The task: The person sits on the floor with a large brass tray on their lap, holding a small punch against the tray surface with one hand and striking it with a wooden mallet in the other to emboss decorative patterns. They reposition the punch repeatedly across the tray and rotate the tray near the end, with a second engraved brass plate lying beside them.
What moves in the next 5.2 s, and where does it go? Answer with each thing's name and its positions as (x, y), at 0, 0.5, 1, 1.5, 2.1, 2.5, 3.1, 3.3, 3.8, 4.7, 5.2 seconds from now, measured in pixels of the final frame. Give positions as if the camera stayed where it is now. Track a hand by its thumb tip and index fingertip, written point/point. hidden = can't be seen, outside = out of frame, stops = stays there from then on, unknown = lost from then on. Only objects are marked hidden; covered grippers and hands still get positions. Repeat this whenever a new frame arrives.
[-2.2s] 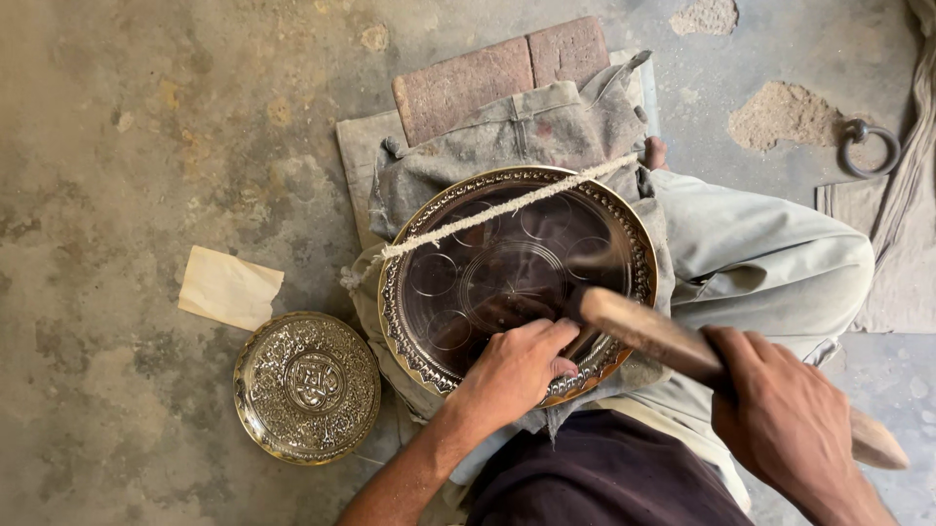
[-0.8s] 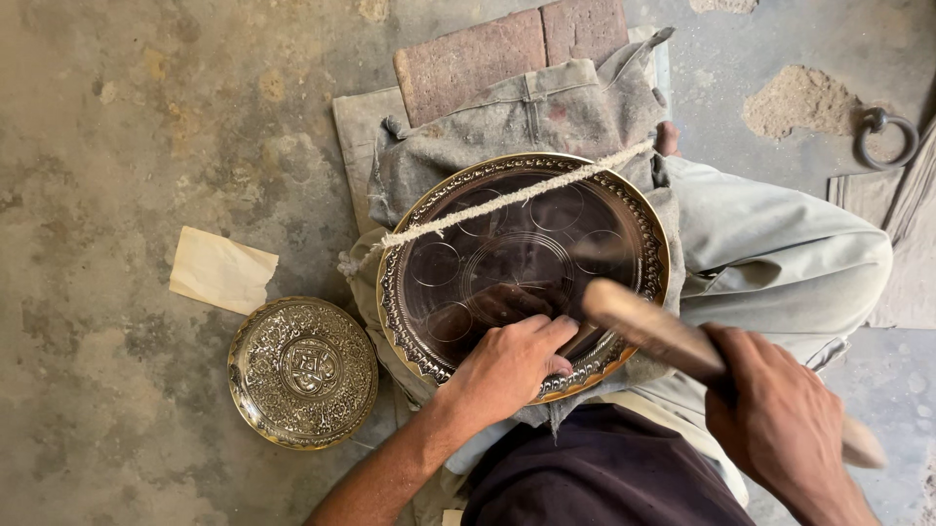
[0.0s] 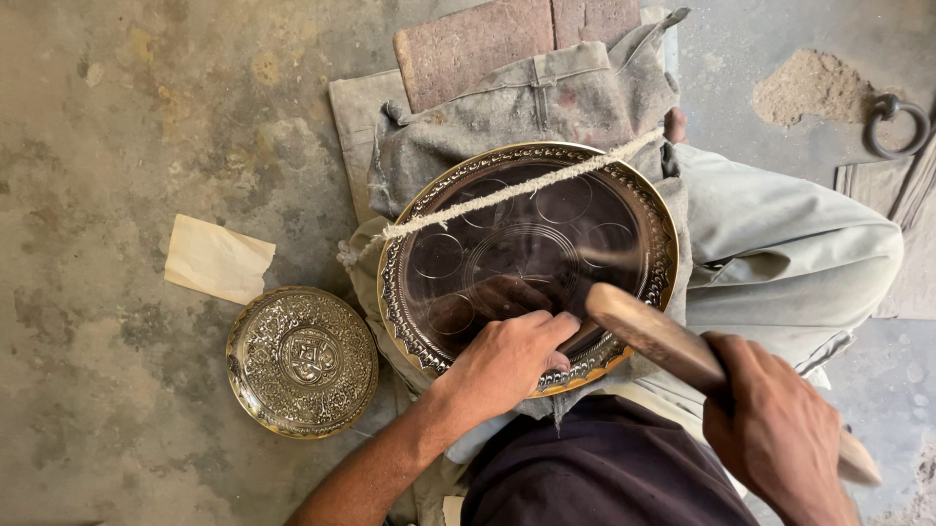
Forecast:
wooden mallet: (724, 377) (731, 358) (714, 399) (787, 352) (763, 354) (767, 336) (625, 274) (711, 258) (751, 321) (782, 348) (736, 297)
small metal punch: (570, 329) (576, 334) (574, 338) (355, 308) (484, 366) (496, 326) (516, 330) (520, 326) (586, 313) (615, 317) (564, 305)
large round brass tray: (526, 269) (526, 269) (526, 269) (520, 258) (546, 235) (559, 242) stops
left hand: (568, 360)/(571, 328) (565, 364)/(570, 330) (563, 362)/(575, 330) (379, 318)/(361, 297) (510, 366)/(494, 357) (523, 335)/(505, 321) (552, 328)/(524, 328) (555, 326)/(529, 328) (596, 334)/(582, 301) (587, 332)/(614, 310) (578, 331)/(565, 288)
right hand: (712, 387)/(718, 336) (705, 392)/(727, 347) (708, 412)/(716, 363) (750, 364)/(776, 336) (733, 367)/(746, 340) (729, 348)/(754, 323) (663, 298)/(639, 219) (653, 271)/(620, 223) (760, 339)/(750, 279) (739, 381)/(763, 322) (745, 318)/(732, 252)

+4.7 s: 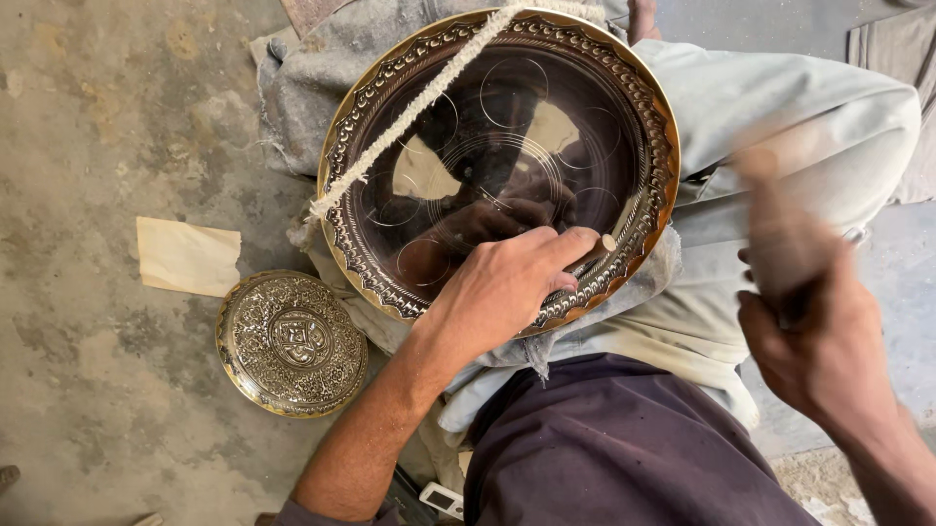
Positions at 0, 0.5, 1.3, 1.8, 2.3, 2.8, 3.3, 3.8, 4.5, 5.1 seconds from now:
wooden mallet: (790, 256) (728, 205) (758, 209) (686, 181) (624, 167) (657, 177) (574, 140) (716, 195) (730, 250) (680, 208)
small metal punch: (594, 250) (539, 245) (572, 242) (490, 275) (483, 278) (499, 259) (489, 275) (537, 247) (554, 247) (326, 261)
left hand: (566, 271)/(591, 242) (556, 271)/(537, 226) (568, 269)/(571, 227) (521, 268)/(494, 275) (518, 269)/(494, 284) (534, 264)/(503, 269) (527, 269)/(505, 279) (558, 262)/(530, 238) (558, 268)/(548, 241) (359, 263)/(338, 257)
right hand: (745, 299)/(766, 229) (740, 228)/(719, 153) (760, 245)/(756, 153) (627, 206)/(534, 160) (607, 194)/(495, 153) (670, 190)/(591, 127) (610, 199)/(547, 88) (743, 205)/(709, 129) (727, 264)/(722, 192) (643, 239)/(675, 180)

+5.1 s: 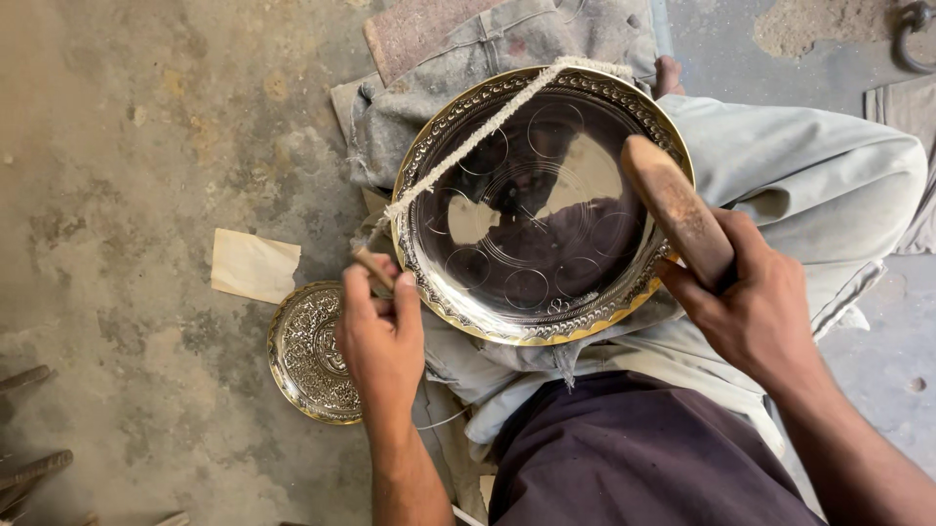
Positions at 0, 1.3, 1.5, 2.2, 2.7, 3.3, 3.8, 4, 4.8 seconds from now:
wooden mallet: (702, 241) (593, 226) (690, 184) (763, 246) (779, 329) (781, 294) (752, 225) (751, 227) (761, 228)
small metal punch: (377, 270) (518, 308) (524, 317) (577, 277) (619, 292) (610, 279) (567, 274) (567, 273) (584, 270)
left hand: (406, 274)/(388, 267) (553, 298)/(525, 305) (555, 298)/(528, 305) (595, 298)/(577, 265) (601, 304)/(618, 283) (604, 302)/(618, 266) (586, 298)/(567, 262) (587, 299)/(566, 264) (581, 299)/(579, 266)
right hand: (666, 268)/(697, 216) (626, 242)/(560, 171) (591, 238)/(538, 190) (779, 260)/(748, 196) (777, 344)/(783, 279) (786, 315)/(803, 252) (758, 263)/(739, 182) (762, 266)/(734, 196) (758, 270)/(740, 209)

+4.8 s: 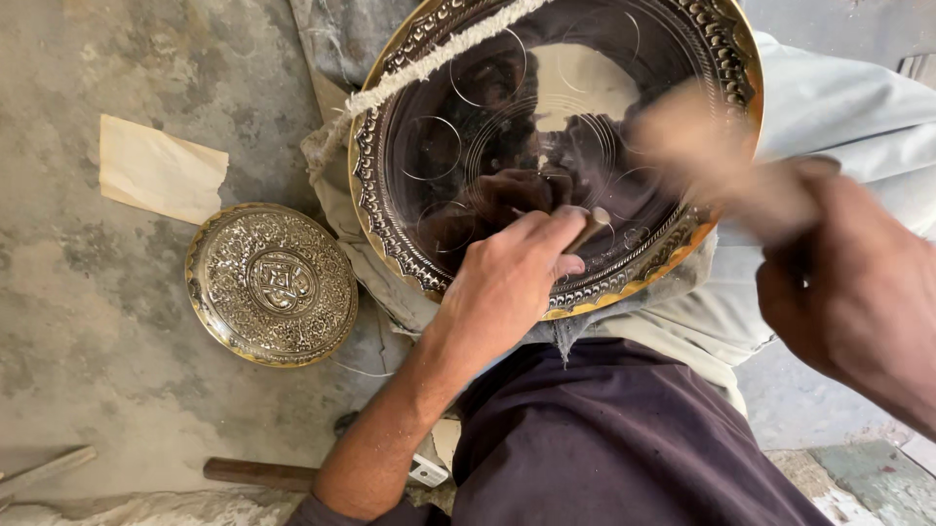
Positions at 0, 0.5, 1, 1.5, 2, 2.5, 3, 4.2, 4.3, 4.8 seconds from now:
wooden mallet: (782, 205) (669, 183) (591, 167) (717, 149) (782, 199) (802, 259) (741, 196) (731, 212) (766, 255) (857, 269)
small metal punch: (588, 229) (509, 268) (496, 262) (522, 248) (563, 224) (635, 243) (553, 235) (544, 238) (531, 221) (607, 192)
left hand: (579, 261)/(583, 224) (544, 254)/(512, 259) (538, 255)/(508, 269) (557, 254)/(523, 254) (585, 245)/(568, 200) (594, 264)/(623, 232) (573, 253)/(554, 221) (569, 246)/(539, 232) (559, 237)/(532, 223) (600, 220)/(619, 163)
right hand: (765, 249)/(766, 181) (686, 202)/(636, 131) (627, 185)/(574, 113) (669, 165)/(633, 101) (737, 249)/(779, 172) (769, 274)/(807, 218) (748, 219)/(737, 146) (763, 209)/(739, 170) (781, 268)/(772, 208) (775, 319)/(830, 286)

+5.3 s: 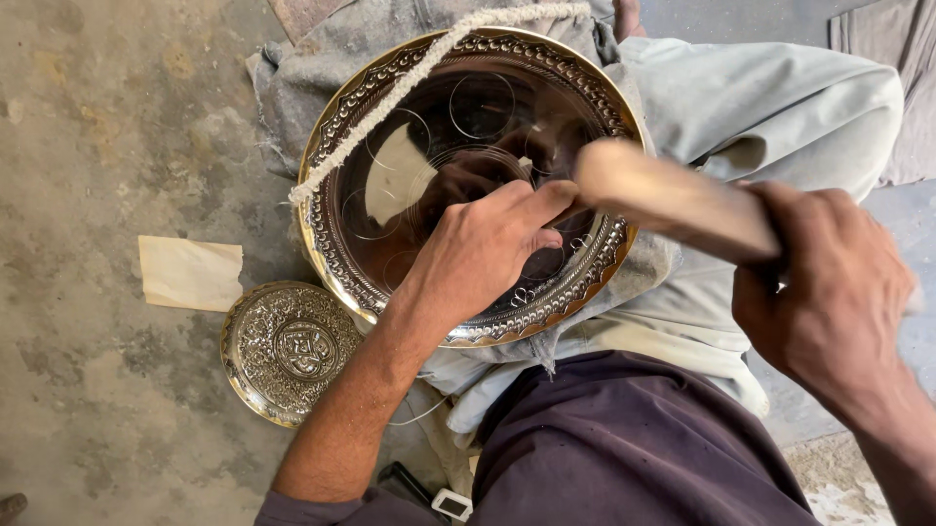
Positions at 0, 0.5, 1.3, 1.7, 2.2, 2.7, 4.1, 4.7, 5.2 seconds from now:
wooden mallet: (746, 234) (805, 216) (668, 182) (646, 213) (729, 262) (712, 330) (694, 174) (749, 245) (729, 301)
small metal punch: (566, 207) (590, 226) (504, 233) (469, 277) (571, 228) (593, 269) (499, 225) (569, 241) (584, 262)
left hand: (561, 234)/(569, 185) (560, 248)/(589, 210) (527, 241)/(502, 220) (490, 244)/(476, 242) (551, 248)/(574, 206) (553, 261)/(576, 256) (524, 239)/(497, 218) (547, 259)/(563, 233) (544, 264)/(577, 246)
right hand: (744, 249)/(763, 180) (725, 288)/(762, 226) (690, 198)/(669, 119) (677, 234)/(607, 160) (704, 305)/(736, 251) (693, 363)/(719, 313) (714, 198)/(730, 135) (705, 274)/(749, 237) (703, 297)/(748, 279)

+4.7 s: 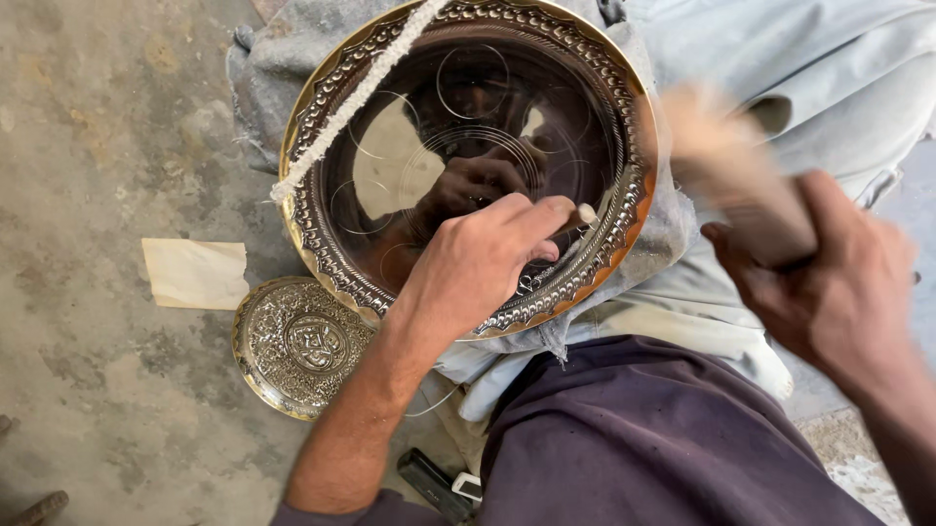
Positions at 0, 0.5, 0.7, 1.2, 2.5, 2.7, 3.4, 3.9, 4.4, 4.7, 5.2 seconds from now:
wooden mallet: (768, 212) (747, 271) (787, 181) (610, 149) (775, 109) (785, 206) (720, 150) (613, 160) (674, 85) (644, 114) (756, 211)
small metal punch: (575, 219) (592, 240) (553, 219) (486, 246) (547, 214) (589, 226) (537, 218) (487, 261) (488, 225) (503, 229) (580, 227)
left hand: (553, 239)/(568, 211) (550, 245)/(584, 223) (544, 242)/(549, 205) (516, 243)/(492, 248) (553, 243)/(545, 202) (552, 242)/(577, 218) (545, 244)/(538, 205) (516, 245)/(492, 249) (528, 227)/(499, 227) (532, 230)/(505, 227) (564, 240)/(577, 210)
right hand: (721, 244)/(768, 203) (720, 268)/(767, 247) (748, 207)/(768, 181) (650, 158)/(650, 100) (730, 187)/(747, 113) (738, 259)/(768, 217) (724, 202)/(720, 130) (658, 157)/(611, 117) (695, 65)/(683, 50) (704, 127)/(644, 60) (760, 221)/(770, 168)

